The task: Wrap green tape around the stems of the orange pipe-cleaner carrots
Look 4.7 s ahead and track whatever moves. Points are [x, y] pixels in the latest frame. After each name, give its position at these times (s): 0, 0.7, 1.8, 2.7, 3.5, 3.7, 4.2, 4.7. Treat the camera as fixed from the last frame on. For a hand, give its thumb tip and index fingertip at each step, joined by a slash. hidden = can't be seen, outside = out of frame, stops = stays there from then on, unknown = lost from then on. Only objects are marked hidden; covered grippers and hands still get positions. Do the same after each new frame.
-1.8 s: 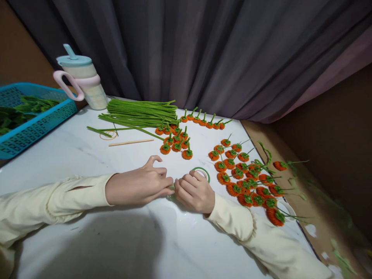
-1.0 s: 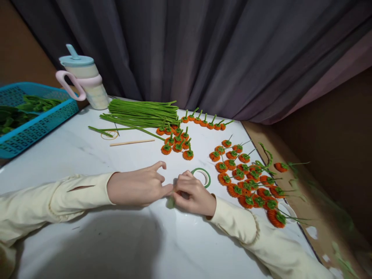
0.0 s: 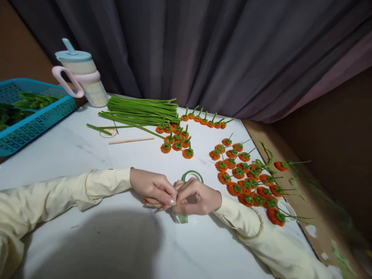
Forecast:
orange pipe-cleaner carrot with green stem: hidden hidden hidden hidden [131, 225] [131, 230] [129, 206] [162, 214]
left hand: [178, 205]/[162, 209] [174, 189]/[165, 197] [172, 192]/[160, 202] [165, 209]/[157, 220] [161, 225]/[152, 224] [161, 226]/[152, 225] [147, 185]/[145, 192] [178, 214]/[193, 191]
right hand: [175, 210]/[178, 216] [178, 198]/[171, 199] [174, 195]/[168, 202] [167, 228]/[162, 197] [161, 248]/[155, 222] [158, 238]/[159, 232] [161, 239]/[153, 205] [175, 241]/[157, 202]

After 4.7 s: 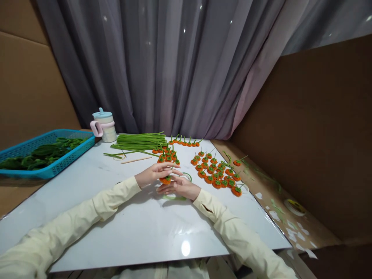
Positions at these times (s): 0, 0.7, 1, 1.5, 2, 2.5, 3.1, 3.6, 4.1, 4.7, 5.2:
orange pipe-cleaner carrot with green stem: [166, 180] [171, 177] [172, 176] [175, 172] [178, 170] [177, 170] [178, 170] [177, 176] [175, 176] [178, 176] [178, 175]
left hand: [173, 172]/[180, 168] [170, 169]/[179, 162] [168, 172]/[179, 164] [165, 168]/[167, 172] [166, 170]/[165, 166] [164, 168]/[164, 169] [158, 166]/[163, 170] [165, 171]/[160, 177] [164, 179]/[156, 183] [170, 177]/[166, 180] [167, 173]/[166, 179]
right hand: [173, 186]/[162, 181] [175, 178]/[170, 174] [175, 179]/[173, 175] [174, 178]/[177, 174] [176, 174]/[181, 171] [176, 174]/[181, 172] [176, 175]/[183, 167] [174, 179]/[170, 177] [177, 182]/[167, 178] [177, 180]/[171, 171] [177, 179]/[175, 165]

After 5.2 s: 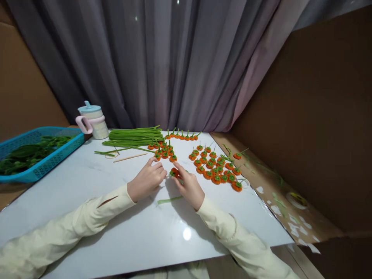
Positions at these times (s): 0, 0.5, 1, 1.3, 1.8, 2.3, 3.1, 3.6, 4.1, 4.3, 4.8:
left hand: [162, 172]/[162, 178] [196, 147]/[199, 150] [203, 141]/[203, 145] [208, 141]/[208, 146] [214, 145]/[216, 149] [216, 146]/[217, 149] [185, 178]/[186, 175] [161, 200]/[159, 203] [158, 204]/[155, 211] [157, 203]/[153, 214] [156, 202]/[152, 215]
right hand: [174, 178]/[172, 163] [240, 231]/[238, 219] [240, 240]/[241, 230] [243, 241]/[243, 231] [239, 241]/[240, 231] [240, 240]/[239, 231] [236, 242]/[237, 230] [232, 223]/[229, 216] [158, 218]/[156, 200] [159, 212]/[155, 210] [157, 212]/[156, 213]

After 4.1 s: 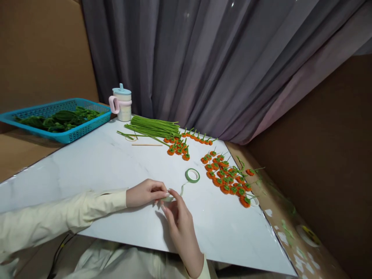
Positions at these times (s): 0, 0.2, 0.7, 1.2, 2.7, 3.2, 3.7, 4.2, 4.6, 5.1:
orange pipe-cleaner carrot with green stem: [170, 151] [170, 151] [170, 151] [170, 151] [170, 151] [170, 151] [170, 151] [170, 151] [170, 150] [156, 163]
left hand: [171, 194]/[165, 199] [170, 192]/[163, 201] [170, 191]/[162, 202] [169, 196]/[158, 205] [168, 187]/[157, 188] [163, 173]/[167, 167] [159, 151]/[159, 149] [169, 146]/[170, 144] [170, 154]/[172, 150] [159, 167]/[162, 162]
right hand: [168, 206]/[168, 190] [170, 201]/[166, 198] [168, 201]/[165, 201] [168, 202]/[164, 203] [177, 204]/[172, 193] [176, 205]/[170, 196] [177, 205]/[174, 196] [177, 207]/[173, 200] [179, 207]/[175, 201] [161, 195]/[152, 196]

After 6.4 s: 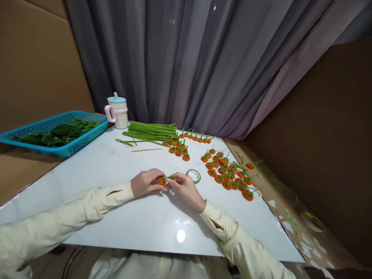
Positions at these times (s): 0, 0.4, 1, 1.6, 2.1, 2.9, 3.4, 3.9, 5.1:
left hand: [165, 188]/[164, 179] [164, 188]/[164, 180] [161, 186]/[165, 182] [162, 186]/[166, 183] [162, 183]/[165, 183] [160, 187]/[168, 185] [160, 183]/[167, 185] stops
right hand: [166, 179]/[167, 182] [166, 180]/[168, 182] [167, 180]/[167, 183] [167, 182]/[167, 184] [169, 183]/[168, 180] [170, 184]/[168, 186] [167, 185]/[168, 185] [169, 187]/[168, 187] [169, 189]/[170, 188]

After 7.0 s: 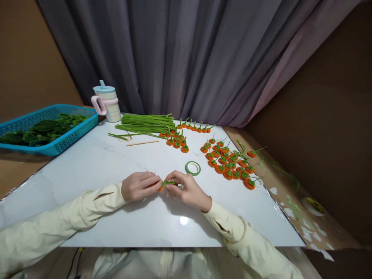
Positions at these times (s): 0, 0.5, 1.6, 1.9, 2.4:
left hand: [156, 186]/[163, 185] [157, 187]/[163, 187] [162, 183]/[160, 183] [160, 184]/[160, 184] [161, 168]/[163, 169]

